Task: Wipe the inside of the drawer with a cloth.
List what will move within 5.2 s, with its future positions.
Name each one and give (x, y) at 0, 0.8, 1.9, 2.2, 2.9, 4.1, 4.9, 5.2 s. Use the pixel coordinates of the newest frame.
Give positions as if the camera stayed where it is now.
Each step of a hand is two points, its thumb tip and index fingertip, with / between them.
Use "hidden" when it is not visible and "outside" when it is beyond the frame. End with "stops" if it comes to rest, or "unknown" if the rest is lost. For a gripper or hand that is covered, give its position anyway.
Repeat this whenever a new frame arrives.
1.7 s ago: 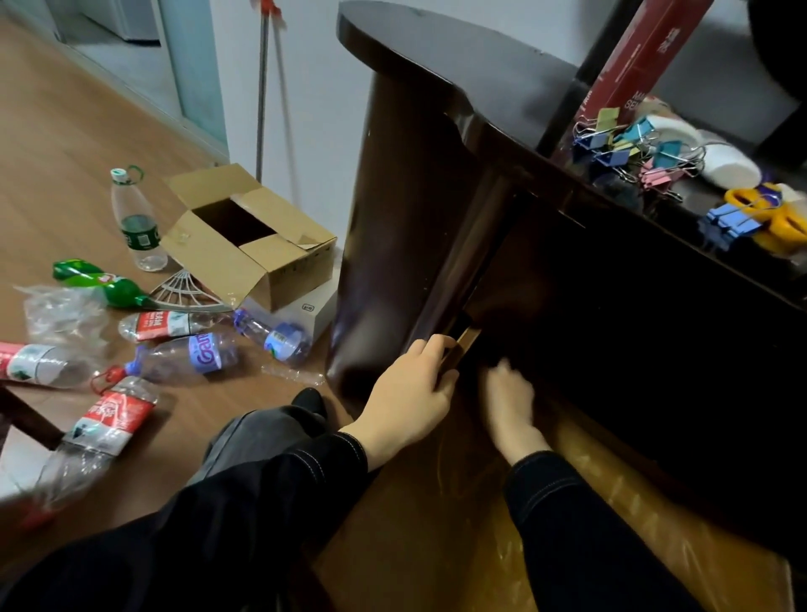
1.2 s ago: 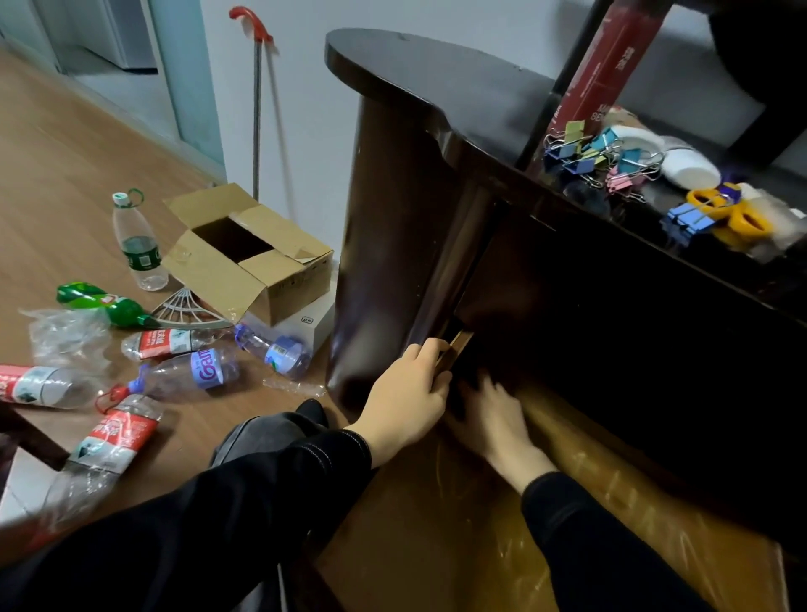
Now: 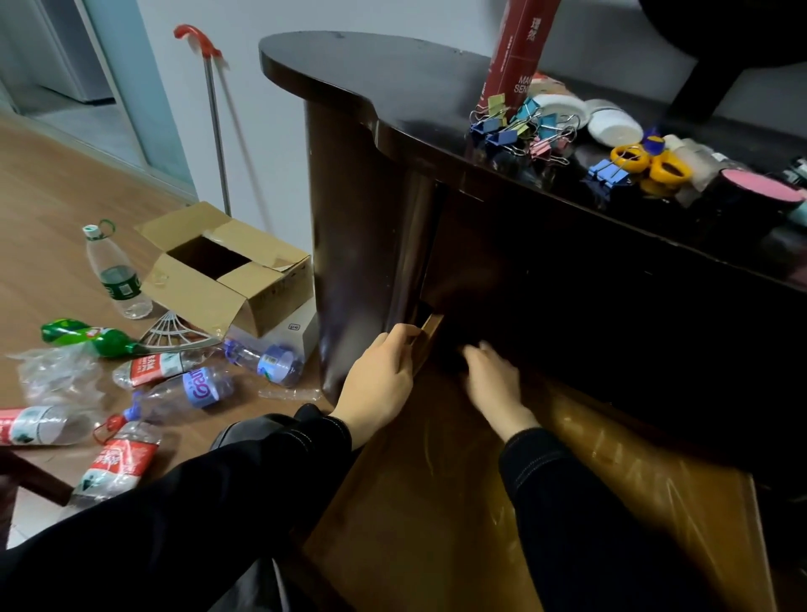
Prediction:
purple cloth: (460, 361) (457, 383) (460, 382) (445, 410) (438, 400) (416, 418) (404, 486) (454, 411)
right hand: (474, 367)/(465, 339) (482, 397)/(460, 363) (484, 391)/(473, 362) (466, 423)/(443, 388) (439, 411)/(437, 385) (420, 435)/(409, 412) (401, 502)/(398, 478) (464, 427)/(450, 388)

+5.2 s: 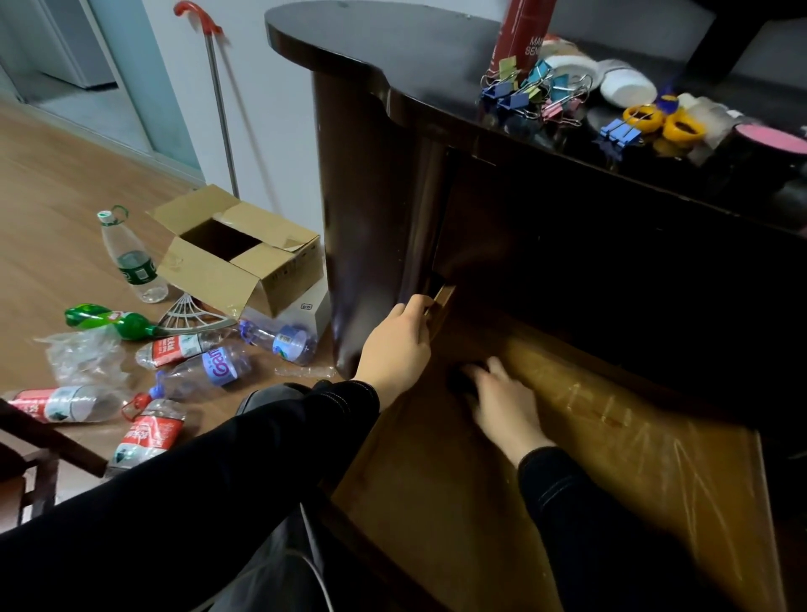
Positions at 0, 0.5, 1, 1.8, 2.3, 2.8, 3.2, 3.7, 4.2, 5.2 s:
purple cloth: (467, 380) (477, 362) (440, 439) (451, 408) (458, 389) (398, 448) (365, 501) (382, 455) (420, 390) (379, 506)
right hand: (476, 394)/(462, 358) (496, 373)/(477, 343) (461, 459)/(431, 429) (508, 351)/(499, 323) (477, 405)/(450, 373) (409, 462)/(390, 440) (394, 538)/(369, 515) (396, 471)/(372, 450) (416, 400)/(410, 384) (396, 524)/(363, 510)

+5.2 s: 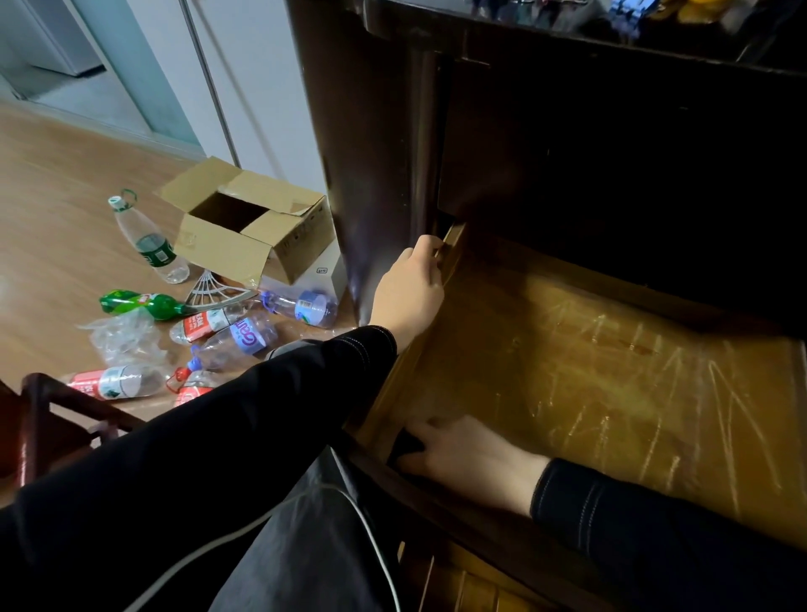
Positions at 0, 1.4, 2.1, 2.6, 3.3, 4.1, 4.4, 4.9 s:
purple cloth: (407, 445) (477, 399) (507, 340) (507, 354) (535, 312) (556, 298) (564, 293) (536, 367)
right hand: (425, 460)/(392, 450) (507, 420)/(468, 394) (513, 350)/(503, 328) (523, 366)/(504, 344) (539, 322)/(533, 302) (535, 283)/(524, 265) (575, 303)/(570, 287) (544, 385)/(521, 356)

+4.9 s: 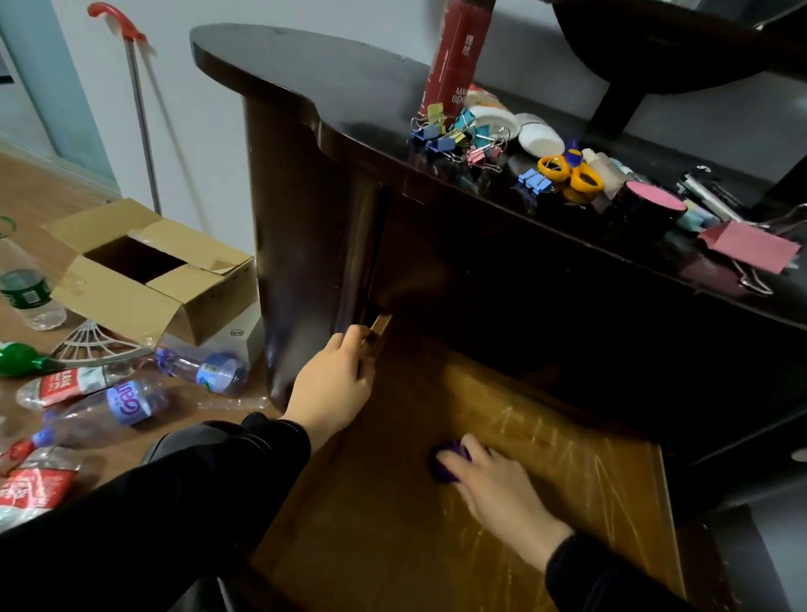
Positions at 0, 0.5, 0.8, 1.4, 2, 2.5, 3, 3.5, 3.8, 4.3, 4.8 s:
purple cloth: (450, 459) (440, 410) (447, 397) (435, 483) (445, 487) (458, 390) (419, 517) (445, 469) (457, 481) (451, 553) outside
left hand: (369, 353)/(367, 334) (369, 353)/(367, 335) (371, 353)/(368, 334) (369, 356)/(367, 337) (368, 357)/(365, 338) (367, 355)/(366, 337) (370, 355)/(367, 338) (368, 358)/(365, 342) (380, 380)/(389, 346) (384, 484)/(418, 437) (390, 470)/(422, 434)
right hand: (457, 479)/(437, 447) (456, 431)/(435, 405) (458, 412)/(446, 388) (446, 507)/(424, 477) (457, 507)/(439, 482) (464, 403)/(461, 383) (438, 528)/(405, 502) (458, 489)/(443, 464) (460, 497)/(449, 470) (458, 568)/(446, 527) outside

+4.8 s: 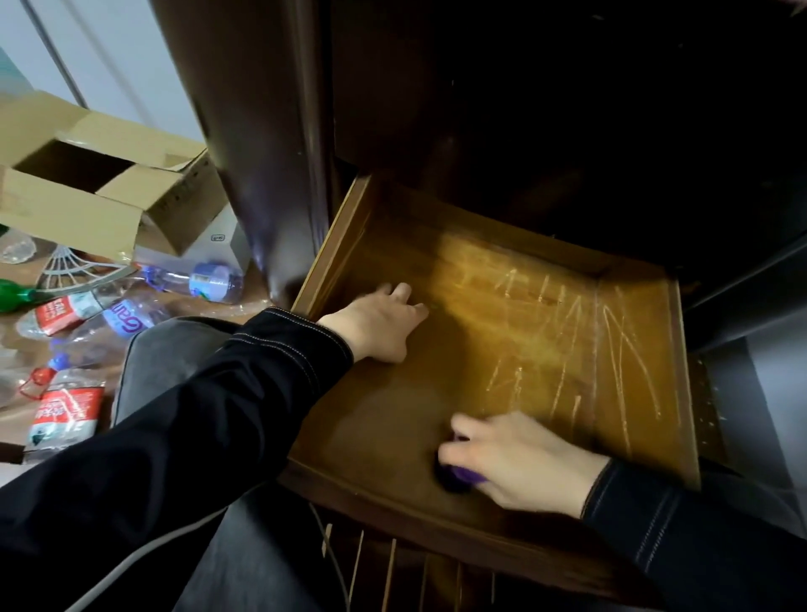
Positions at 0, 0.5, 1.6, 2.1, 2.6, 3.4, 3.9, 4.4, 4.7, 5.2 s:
purple cloth: (462, 467) (468, 480) (378, 447) (469, 344) (478, 334) (490, 268) (490, 308) (487, 300) (447, 256) (509, 259)
left hand: (392, 345)/(422, 307) (399, 346)/(424, 308) (386, 322)/(424, 309) (399, 331)/(424, 305) (415, 342)/(425, 305) (413, 354)/(428, 301) (411, 350)/(428, 301) stops
right hand: (467, 478)/(447, 460) (486, 478)/(458, 482) (389, 450)/(368, 459) (460, 356)/(452, 332) (470, 351)/(466, 328) (489, 278)/(493, 259) (497, 322)/(488, 298) (492, 321)/(487, 295) (456, 269)/(453, 246) (517, 272)/(514, 260)

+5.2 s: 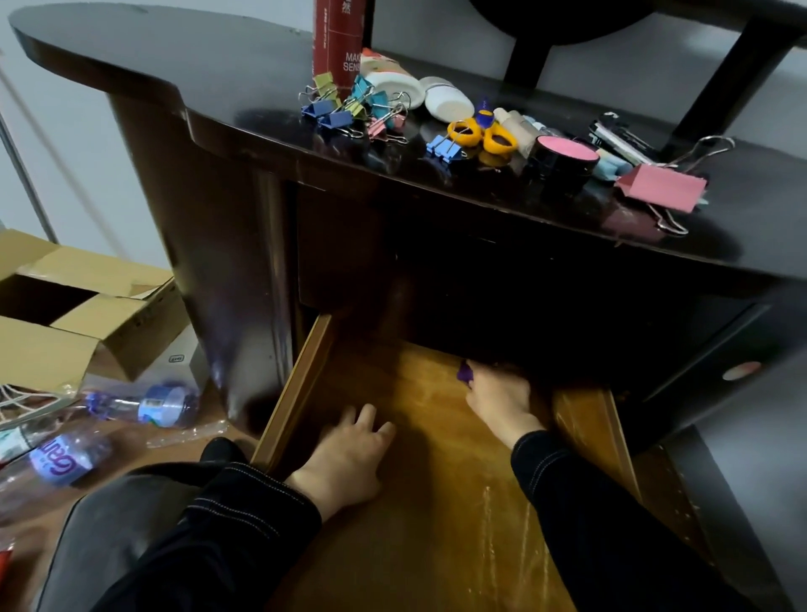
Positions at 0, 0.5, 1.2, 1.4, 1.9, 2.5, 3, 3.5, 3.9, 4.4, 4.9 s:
purple cloth: (465, 372) (471, 372) (479, 374) (472, 416) (478, 459) (447, 442) (462, 463) (474, 480) (469, 460) (459, 472) (454, 474)
left hand: (378, 474)/(395, 421) (374, 475)/(394, 421) (374, 474)/(392, 421) (381, 474)/(393, 423) (447, 444)/(443, 442) (453, 436)/(441, 407) (451, 482)/(475, 455) (490, 513)/(487, 466) (473, 476)/(482, 448) (456, 481)/(472, 456) (452, 480)/(466, 457)
right hand: (474, 385)/(470, 373) (479, 382)/(474, 369) (495, 387)/(487, 370) (485, 438)/(475, 409) (462, 451)/(474, 422) (579, 447)/(569, 436) (581, 452)/(573, 454) stops

